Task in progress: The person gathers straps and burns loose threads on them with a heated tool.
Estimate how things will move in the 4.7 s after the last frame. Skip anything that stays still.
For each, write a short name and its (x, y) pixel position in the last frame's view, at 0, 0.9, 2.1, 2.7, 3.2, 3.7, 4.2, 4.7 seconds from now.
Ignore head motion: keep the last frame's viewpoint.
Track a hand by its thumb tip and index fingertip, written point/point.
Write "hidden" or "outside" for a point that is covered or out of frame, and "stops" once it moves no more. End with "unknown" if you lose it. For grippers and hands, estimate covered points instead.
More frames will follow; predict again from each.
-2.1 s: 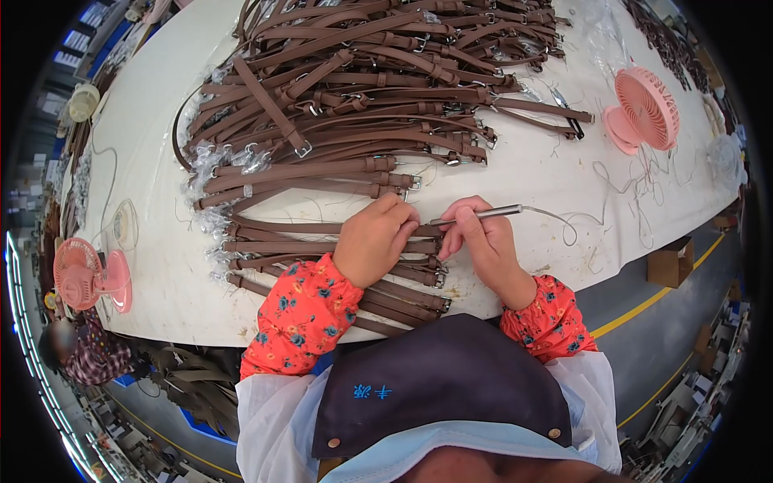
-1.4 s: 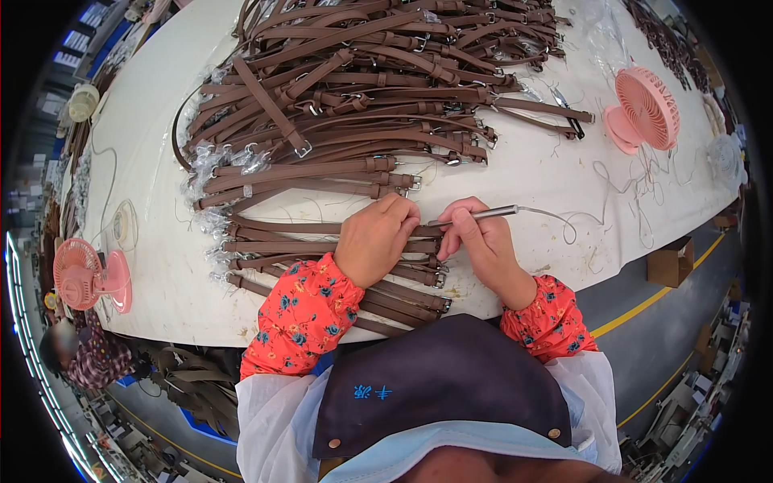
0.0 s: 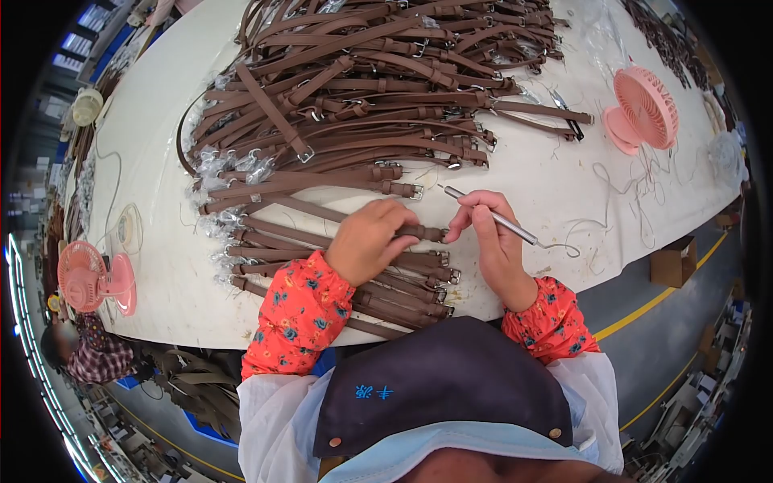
silver corded heating pen: (489, 214) (455, 226) (482, 216) (482, 216) (487, 215) (476, 220) (481, 218) (489, 215)
brown buckled strap: (338, 217) (347, 211) (345, 214) (345, 213) (346, 214) (345, 214) (343, 213) (349, 206)
left hand: (410, 240)/(414, 220) (417, 240)/(422, 219) (418, 227)/(413, 225) (414, 221)/(412, 219) (415, 239)/(417, 230) (417, 233)/(415, 226) (411, 221)/(409, 208) (409, 234)/(414, 229)
right hand: (477, 210)/(460, 201) (441, 238)/(442, 220) (471, 210)/(452, 232) (472, 209)/(453, 234) (477, 208)/(456, 225) (466, 214)/(448, 232) (470, 211)/(451, 229) (478, 209)/(461, 211)

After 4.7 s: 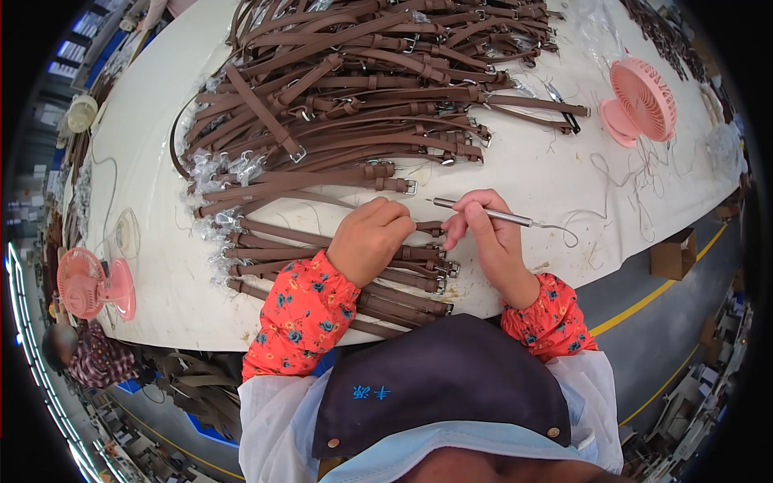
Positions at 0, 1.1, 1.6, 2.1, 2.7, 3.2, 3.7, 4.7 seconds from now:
silver corded heating pen: (484, 211) (481, 214) (477, 214) (482, 213) (479, 213) (478, 213) (479, 220) (457, 221)
brown buckled strap: (343, 205) (340, 216) (340, 216) (340, 217) (339, 217) (339, 217) (330, 237) hidden
brown buckled strap: (308, 182) (308, 182) (308, 182) (308, 182) (308, 182) (308, 182) (308, 182) (327, 211)
right hand: (472, 206)/(456, 207) (468, 206)/(451, 234) (464, 208)/(447, 231) (471, 205)/(452, 227) (464, 206)/(451, 237) (466, 206)/(449, 232) (461, 215)/(456, 213) (439, 232)/(439, 211)

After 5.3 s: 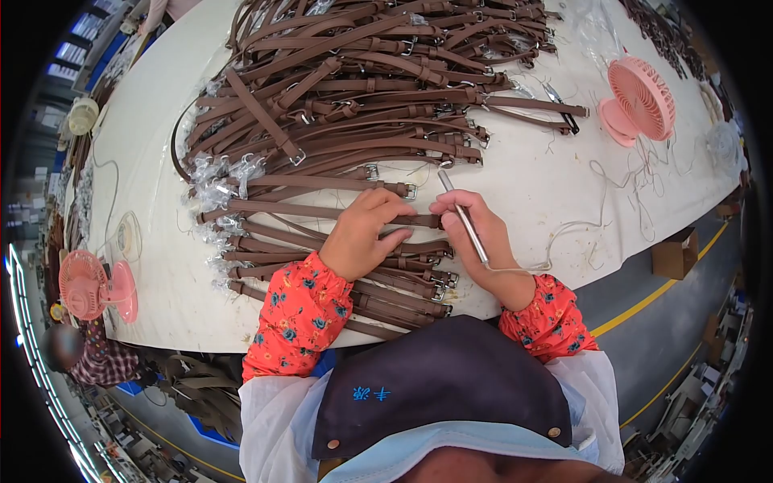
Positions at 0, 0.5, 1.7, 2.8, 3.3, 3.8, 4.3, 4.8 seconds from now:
silver corded heating pen: (464, 217) (482, 207) (471, 215) (474, 213) (473, 214) (482, 211) (481, 213) (476, 214)
brown buckled strap: (326, 213) (325, 217) (326, 220) (326, 220) (326, 220) (323, 217) (325, 236) (327, 227)
left hand: (404, 232)/(412, 213) (406, 227)/(409, 219) (409, 225)/(407, 221) (407, 231)/(404, 228) (407, 231)/(404, 227) (399, 232)/(399, 222) (407, 240)/(402, 230) (403, 234)/(404, 227)
right hand: (447, 219)/(443, 202) (475, 202)/(452, 203) (457, 210)/(439, 233) (460, 208)/(440, 228) (460, 209)/(440, 229) (472, 204)/(451, 212) (468, 205)/(448, 210) (463, 208)/(444, 212)

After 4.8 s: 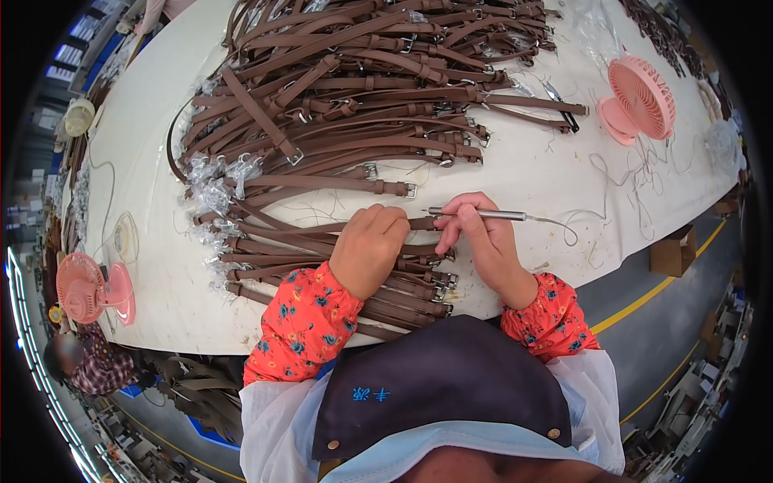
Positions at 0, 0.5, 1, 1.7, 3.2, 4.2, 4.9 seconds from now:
left hand: (403, 234)/(404, 227) (402, 233)/(404, 227) (400, 231)/(403, 218) (400, 222)/(399, 217) (403, 229)/(404, 221) (399, 217)/(398, 210) (378, 207)/(379, 186)
right hand: (465, 208)/(445, 212) (463, 207)/(444, 214) (463, 205)/(443, 212) (459, 201)/(438, 222) (462, 202)/(441, 219) (457, 205)/(444, 240) (460, 211)/(443, 206)

